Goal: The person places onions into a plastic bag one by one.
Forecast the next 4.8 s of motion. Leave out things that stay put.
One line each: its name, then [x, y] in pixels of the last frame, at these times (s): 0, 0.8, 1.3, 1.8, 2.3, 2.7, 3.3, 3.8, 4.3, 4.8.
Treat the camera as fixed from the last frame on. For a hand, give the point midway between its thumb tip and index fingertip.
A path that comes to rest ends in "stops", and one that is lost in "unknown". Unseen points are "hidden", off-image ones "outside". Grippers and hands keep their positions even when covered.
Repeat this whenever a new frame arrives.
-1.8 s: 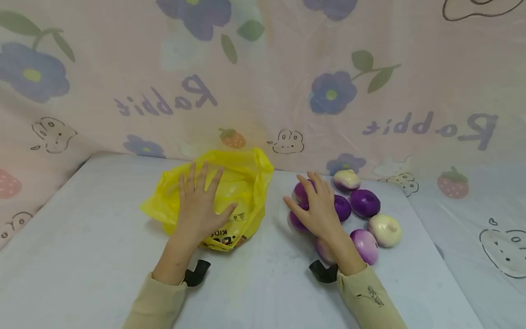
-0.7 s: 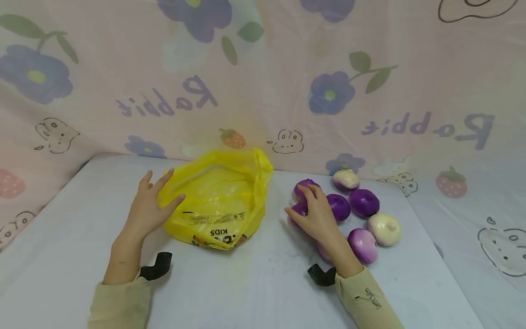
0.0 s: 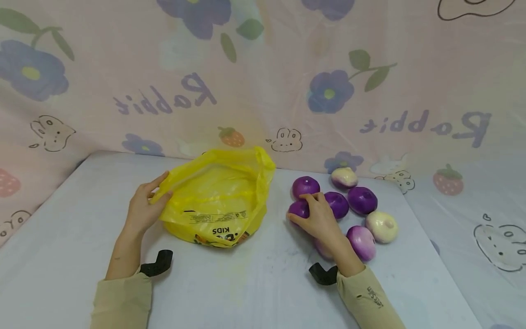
purple onion: [300, 212] [300, 207] [293, 192] [292, 181] [273, 173] [251, 174] [233, 188] [233, 197] [232, 206] [235, 206]
left hand: [168, 182] [173, 179] [173, 180] [177, 180] stops
right hand: [298, 207] [297, 202] [291, 188] [288, 177] [268, 169] [245, 171] [227, 186] [227, 197] [226, 207] [240, 191]

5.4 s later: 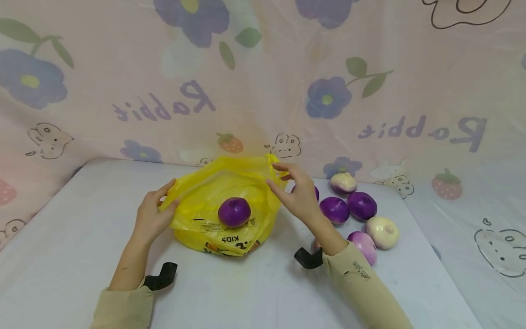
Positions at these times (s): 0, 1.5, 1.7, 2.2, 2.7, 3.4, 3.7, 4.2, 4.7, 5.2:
purple onion: [306, 194] [304, 194] [305, 193] [307, 187] [307, 180] [295, 163] [271, 166] [247, 171] [252, 185] [258, 190]
right hand: [272, 175] [302, 190] [305, 190] [305, 186] [305, 177] [293, 160] [269, 162] [247, 167] [251, 182] [256, 188]

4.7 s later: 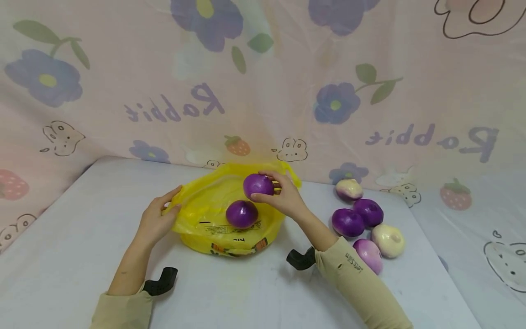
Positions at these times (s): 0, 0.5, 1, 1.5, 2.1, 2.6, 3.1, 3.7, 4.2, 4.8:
purple onion: [258, 187] [264, 193] [264, 202] stops
right hand: [257, 185] [262, 191] [262, 201] [262, 197] [273, 178] [293, 177] [312, 185] [329, 195] [340, 201] [344, 210]

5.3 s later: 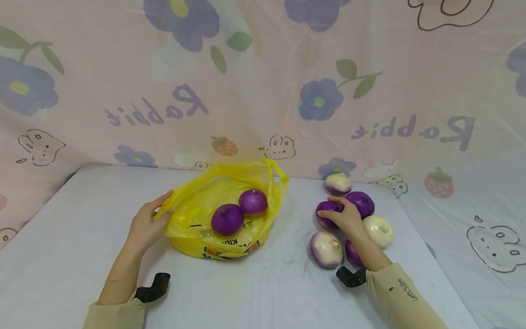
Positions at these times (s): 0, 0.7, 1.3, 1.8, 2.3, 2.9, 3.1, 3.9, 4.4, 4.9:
purple onion: [330, 215] [325, 203] [310, 189] [293, 182] [268, 188] [252, 202] [249, 209] [247, 222] [248, 227] [249, 227]
right hand: [328, 205] [325, 192] [310, 178] [294, 171] [268, 179] [246, 197] [243, 204] [240, 223] [248, 215] [271, 204]

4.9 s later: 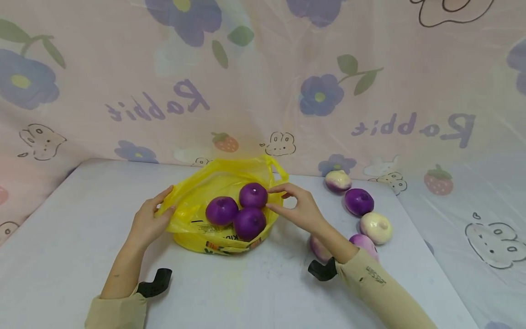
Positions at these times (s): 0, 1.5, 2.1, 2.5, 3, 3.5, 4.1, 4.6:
white and purple onion: [321, 248] [321, 248] [327, 243] [326, 241] [315, 226] [302, 211] [271, 191] [245, 181]
right hand: [271, 200] [316, 227] [324, 242] [323, 241] [314, 225] [304, 210] [273, 191] [244, 178]

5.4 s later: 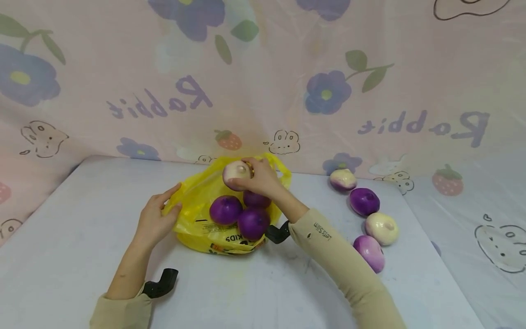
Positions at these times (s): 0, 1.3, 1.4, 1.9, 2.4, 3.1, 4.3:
white and purple onion: [238, 175] [234, 186] stops
right hand: [237, 170] [240, 178] [242, 178] [256, 174] [285, 166] [303, 164] [320, 163]

